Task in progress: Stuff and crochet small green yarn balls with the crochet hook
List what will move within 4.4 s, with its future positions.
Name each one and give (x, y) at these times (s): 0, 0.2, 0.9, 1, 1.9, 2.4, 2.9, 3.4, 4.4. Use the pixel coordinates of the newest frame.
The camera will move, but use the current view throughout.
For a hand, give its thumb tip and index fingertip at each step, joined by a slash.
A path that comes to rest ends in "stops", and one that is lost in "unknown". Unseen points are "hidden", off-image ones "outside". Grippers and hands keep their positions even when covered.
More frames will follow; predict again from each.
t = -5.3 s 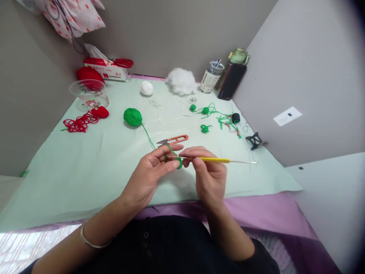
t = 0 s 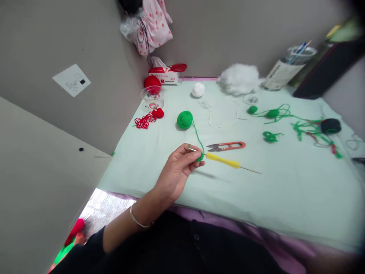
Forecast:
yellow-handled crochet hook: (223, 161) (203, 148) (184, 148) (185, 148) (190, 155) (198, 162) (195, 147) (300, 178) (273, 165)
small green crochet piece: (201, 157) (183, 149) (169, 142) (170, 142) (175, 146) (182, 150) (176, 137) (240, 161) (239, 167)
large green yarn ball: (185, 119) (185, 119) (187, 118) (190, 118) (187, 111) (181, 117) stops
small green yarn ball: hidden hidden hidden hidden (197, 117) (186, 97) (189, 75) stops
left hand: (201, 151)/(196, 152) (185, 146)/(180, 146) (170, 135)/(166, 135) (171, 135)/(168, 135) (178, 138)/(173, 138) (185, 142)/(182, 143) (177, 130)/(176, 127) (249, 144)/(235, 147) (248, 162)/(234, 160)

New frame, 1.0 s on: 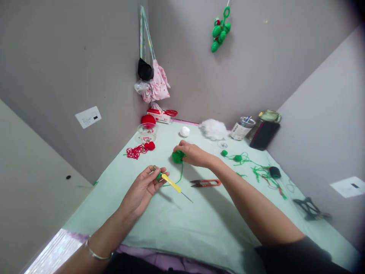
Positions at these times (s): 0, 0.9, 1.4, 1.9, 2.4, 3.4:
yellow-handled crochet hook: (172, 183) (175, 191) (182, 199) (180, 184) (245, 214) (234, 204)
small green crochet piece: (159, 177) (163, 180) (169, 185) (166, 173) (212, 199) (213, 205)
small green yarn ball: hidden (182, 155) (176, 139) (180, 125) stops
left hand: (161, 170)/(158, 170) (166, 174)/(162, 173) (172, 177)/(170, 178) (167, 166)/(167, 164) (216, 187)/(209, 187) (218, 200)/(210, 198)
right hand: (186, 158)/(175, 155) (188, 154)/(182, 152) (174, 154)/(170, 142) (180, 173)/(173, 156) (220, 207)/(217, 199) (221, 205)/(219, 202)

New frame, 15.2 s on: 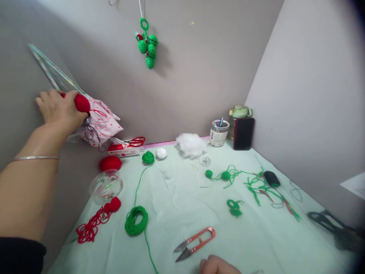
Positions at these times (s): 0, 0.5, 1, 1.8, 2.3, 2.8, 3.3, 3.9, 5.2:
red yarn ball: (80, 104) (95, 108) (80, 117) stops
left hand: (91, 111)/(74, 94) (110, 112)/(91, 106) unknown

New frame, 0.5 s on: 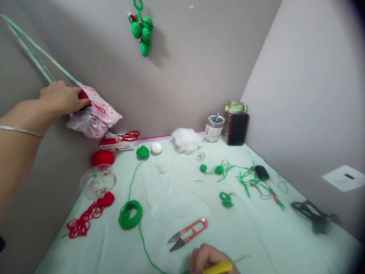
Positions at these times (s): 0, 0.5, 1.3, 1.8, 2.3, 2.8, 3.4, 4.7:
yellow-handled crochet hook: hidden (232, 264) outside outside outside outside outside outside
small green crochet piece: hidden (207, 273) outside outside outside outside outside outside
red yarn ball: (83, 98) (66, 106) stops

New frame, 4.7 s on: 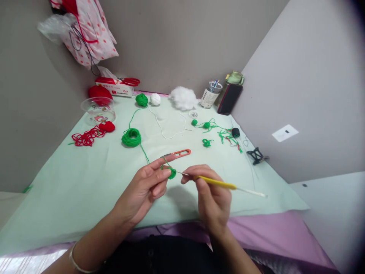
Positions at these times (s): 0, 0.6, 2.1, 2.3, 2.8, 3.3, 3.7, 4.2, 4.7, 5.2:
yellow-handled crochet hook: (217, 183) (211, 192) (221, 182) (218, 196) (204, 214) (221, 183) (212, 184) (211, 179) (212, 171) (222, 188)
small green crochet piece: (172, 174) (177, 175) (179, 179) (178, 178) (175, 180) (175, 179) (182, 181) (180, 181) (179, 175) (177, 176)
left hand: (176, 169)/(179, 157) (181, 171)/(183, 161) (180, 175)/(180, 162) (179, 176)/(178, 162) (178, 178)/(176, 160) (178, 174)/(179, 157) (185, 176)/(183, 159) (182, 176)/(183, 162) (180, 172)/(180, 158) (177, 172)/(178, 160)
right hand: (197, 178)/(188, 174) (190, 180)/(183, 172) (199, 179)/(190, 179) (193, 186)/(183, 186) (184, 189)/(175, 184) (201, 180)/(192, 176) (188, 180)/(180, 174) (195, 174)/(188, 172) (197, 169)/(189, 168) (198, 181)/(188, 177)

